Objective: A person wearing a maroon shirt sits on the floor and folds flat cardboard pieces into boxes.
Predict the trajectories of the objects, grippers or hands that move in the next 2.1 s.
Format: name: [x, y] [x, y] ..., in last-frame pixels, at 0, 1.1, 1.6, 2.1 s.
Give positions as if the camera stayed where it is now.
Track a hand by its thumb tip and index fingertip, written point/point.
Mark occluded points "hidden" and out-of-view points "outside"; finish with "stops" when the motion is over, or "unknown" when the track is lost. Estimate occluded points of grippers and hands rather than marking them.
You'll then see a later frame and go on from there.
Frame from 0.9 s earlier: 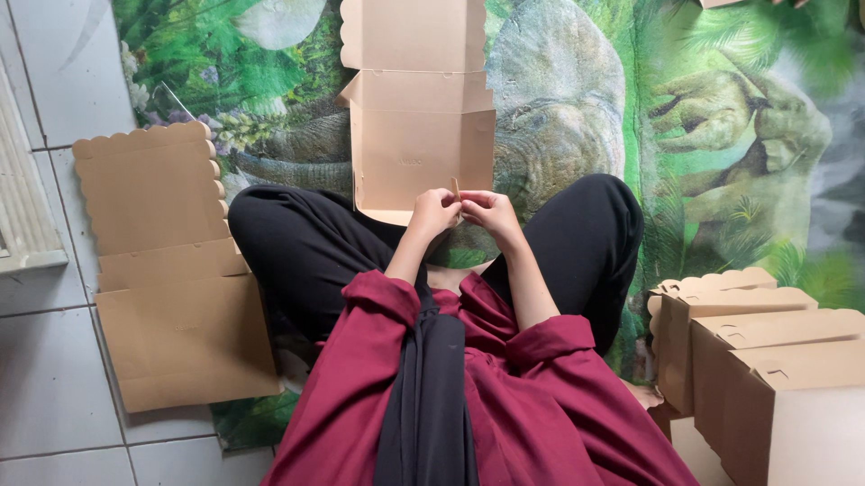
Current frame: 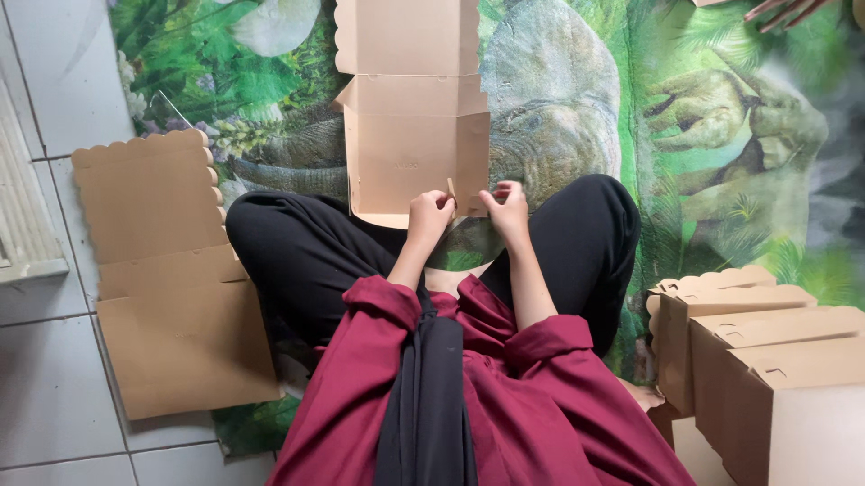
right hand: [481, 193]/[499, 184] [449, 210]/[464, 200] stops

